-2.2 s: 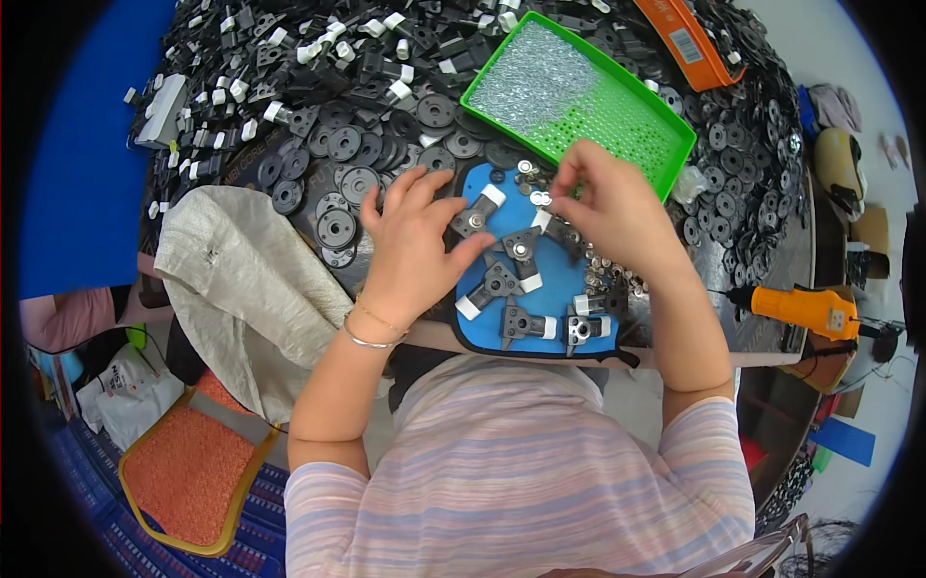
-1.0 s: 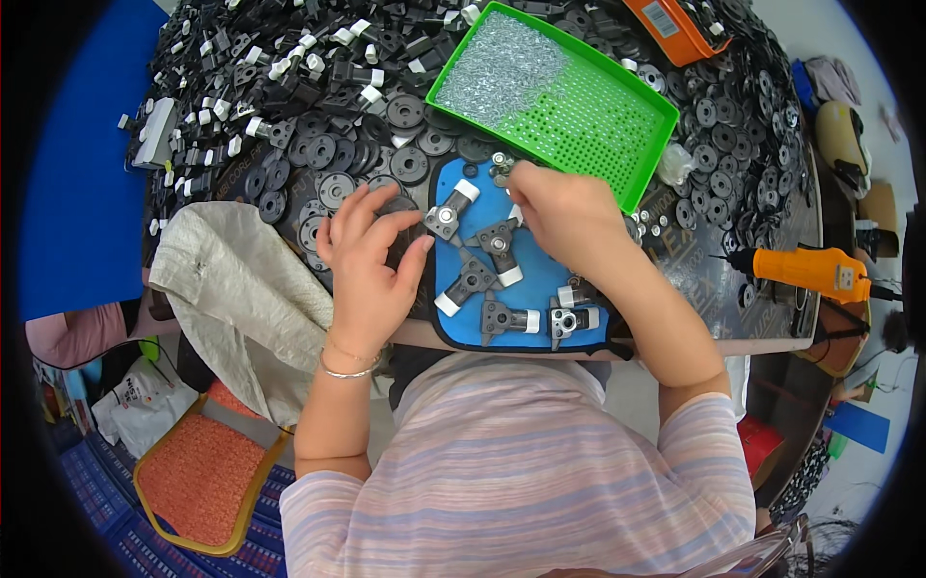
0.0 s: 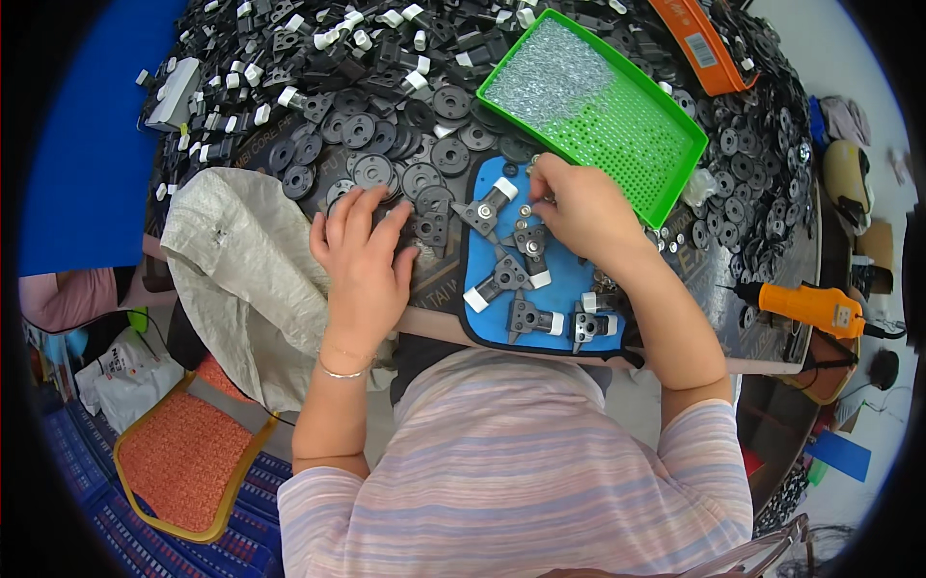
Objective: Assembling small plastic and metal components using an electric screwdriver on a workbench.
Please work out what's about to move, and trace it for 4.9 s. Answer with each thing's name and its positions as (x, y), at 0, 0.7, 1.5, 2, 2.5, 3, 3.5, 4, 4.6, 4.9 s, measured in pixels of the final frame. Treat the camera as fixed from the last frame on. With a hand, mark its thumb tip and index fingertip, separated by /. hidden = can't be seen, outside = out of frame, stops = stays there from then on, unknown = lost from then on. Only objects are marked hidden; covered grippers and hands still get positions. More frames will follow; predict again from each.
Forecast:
black plastic bracket with white tip: (431, 227) (467, 265) (449, 272) (445, 270) (444, 270) (453, 265) (464, 259) stops
left hand: (407, 254)/(407, 211) (451, 290)/(449, 261) (450, 290)/(446, 260) stops
right hand: (543, 206)/(547, 190) (532, 207)/(534, 193) (474, 258)/(472, 249) (467, 260)/(470, 248) (464, 260)/(470, 254) (518, 263)/(526, 239) (519, 271)/(523, 252) (519, 266)/(523, 250) (546, 178)/(545, 172) (543, 175)/(540, 170)

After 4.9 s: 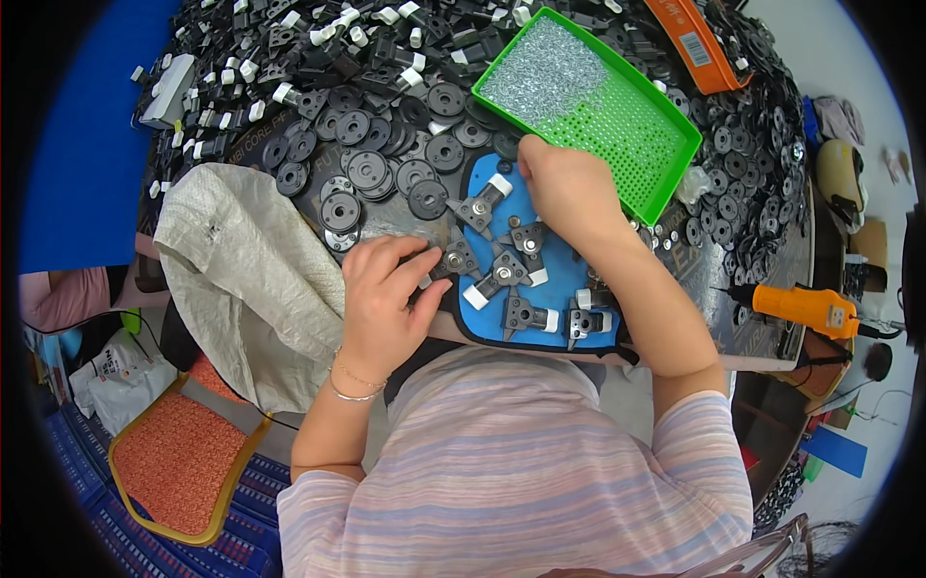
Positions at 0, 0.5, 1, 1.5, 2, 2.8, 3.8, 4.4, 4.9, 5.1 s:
right hand: (536, 172)/(534, 167) (536, 196)/(543, 179) (525, 210)/(529, 194) (521, 224)/(521, 209) (526, 219)/(528, 208) (538, 247)/(546, 225) (537, 302)/(540, 280) (529, 201)/(531, 193) (522, 226)/(522, 217) (526, 214)/(521, 206)

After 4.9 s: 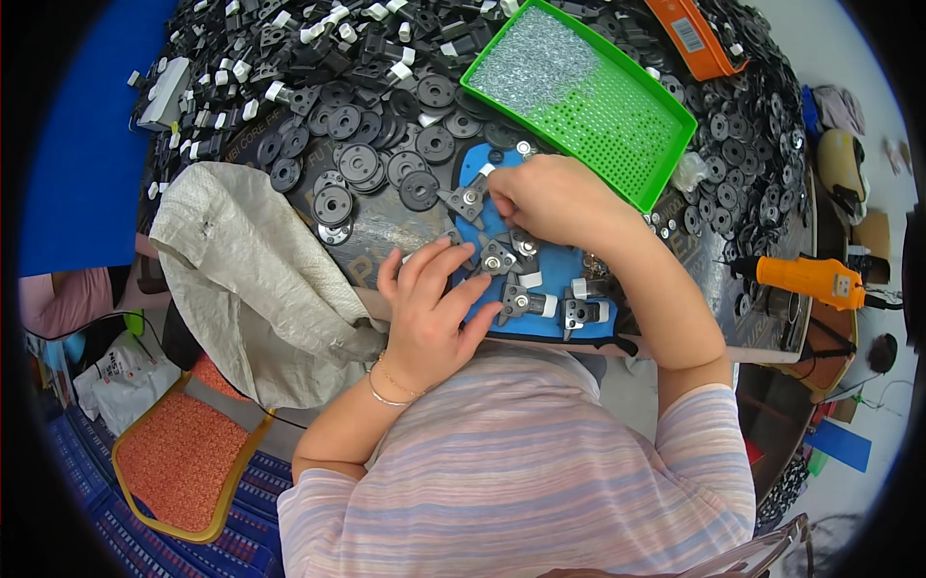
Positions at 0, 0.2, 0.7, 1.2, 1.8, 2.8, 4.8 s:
small silver metal bearing: hidden hidden (549, 275) (584, 310) (554, 304) (527, 297) (507, 287)
right hand: (516, 216)/(515, 207) (519, 204)/(514, 196) (557, 287)/(600, 305) (601, 305)/(636, 296) (609, 279)/(628, 263) (611, 301)/(615, 274) (595, 281)/(598, 243)

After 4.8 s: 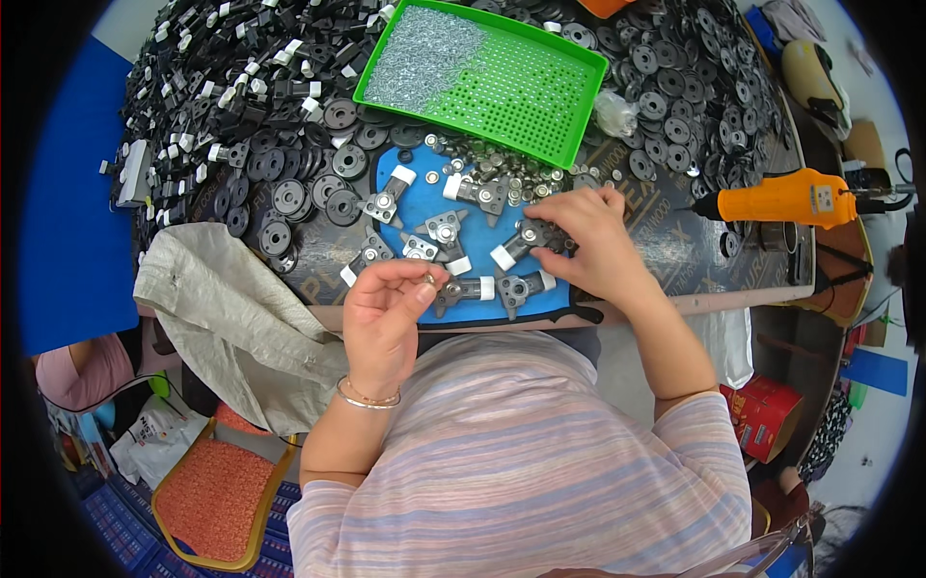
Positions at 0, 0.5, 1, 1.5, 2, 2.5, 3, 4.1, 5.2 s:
black plastic bracket with white tip: (521, 288) (515, 283) (510, 284) (510, 284) (510, 284) (507, 285) (505, 286) (519, 269) (523, 265)
right hand: (542, 254)/(532, 214) (537, 253)/(528, 216) (544, 248)/(525, 222) (552, 227)/(547, 216) (517, 239)/(518, 232) (508, 311)/(489, 291) (525, 305)/(516, 285) (545, 292)/(528, 278) (490, 217)/(482, 201)

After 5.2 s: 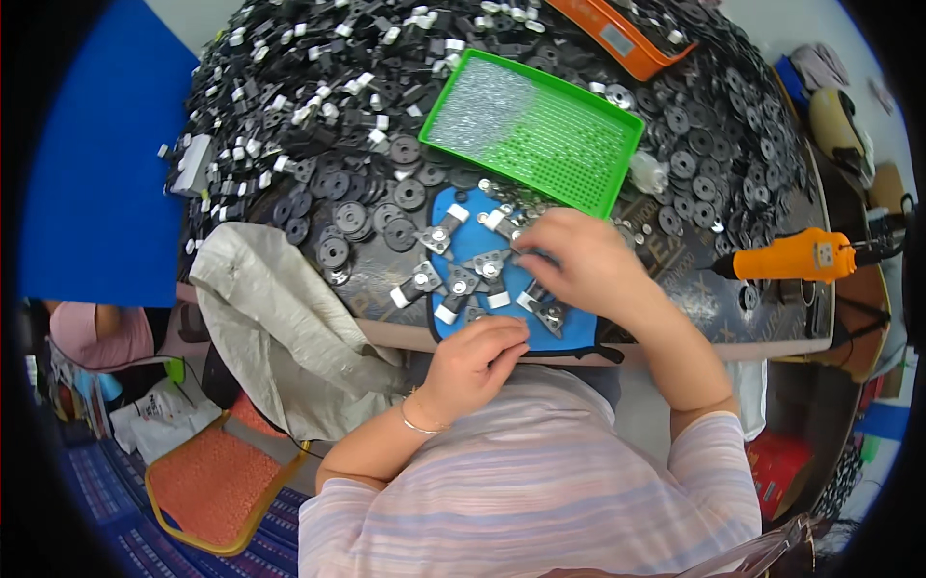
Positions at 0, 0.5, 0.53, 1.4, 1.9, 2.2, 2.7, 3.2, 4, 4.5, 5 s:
black plastic bracket with white tip: hidden hidden hidden (592, 305) (585, 324) (588, 323) (592, 323) (593, 321) (582, 323) (593, 326) (595, 325)
left hand: (520, 348)/(521, 336) (459, 346)/(456, 332) (458, 347)/(454, 331) (482, 346)/(480, 334) (532, 364)/(537, 351) (570, 344)/(582, 326) (583, 332)/(597, 314) (580, 333)/(595, 315) (571, 283)/(591, 267) (576, 334)/(586, 325) (583, 324)/(586, 319)
right hand: (532, 256)/(527, 242) (416, 132)/(403, 120) (411, 128)/(394, 116) (622, 315)/(604, 281) (612, 340)/(603, 307) (616, 332)/(615, 311) (609, 325)/(611, 312) (596, 333)/(608, 314) (612, 323)/(622, 314) (601, 334)/(605, 316) (598, 335)/(602, 315)

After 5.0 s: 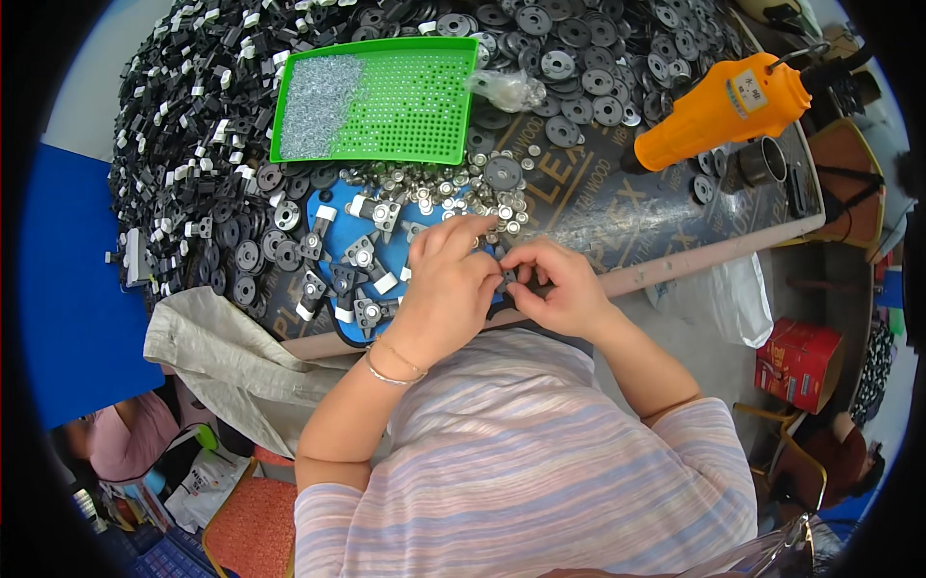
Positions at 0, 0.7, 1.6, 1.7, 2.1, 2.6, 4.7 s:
orange electric screwdriver: (721, 111) (721, 111) (721, 111) (721, 111) (721, 111) (721, 111) (502, 14)
black plastic disc: (502, 172) (502, 172) (520, 195) (522, 198) (532, 211) (536, 260) (509, 273)
left hand: (491, 281)/(492, 275) (493, 279)/(491, 272) (495, 175)/(514, 163) (488, 183)/(514, 165) (507, 231)/(557, 166) (523, 305)/(520, 242) (521, 305)/(502, 258)
right hand: (516, 287)/(508, 265) (514, 288)/(512, 263) (631, 227)/(663, 202) (648, 216)/(688, 179) (653, 206)/(700, 175) (527, 262)/(533, 252) (439, 40)/(446, 8)

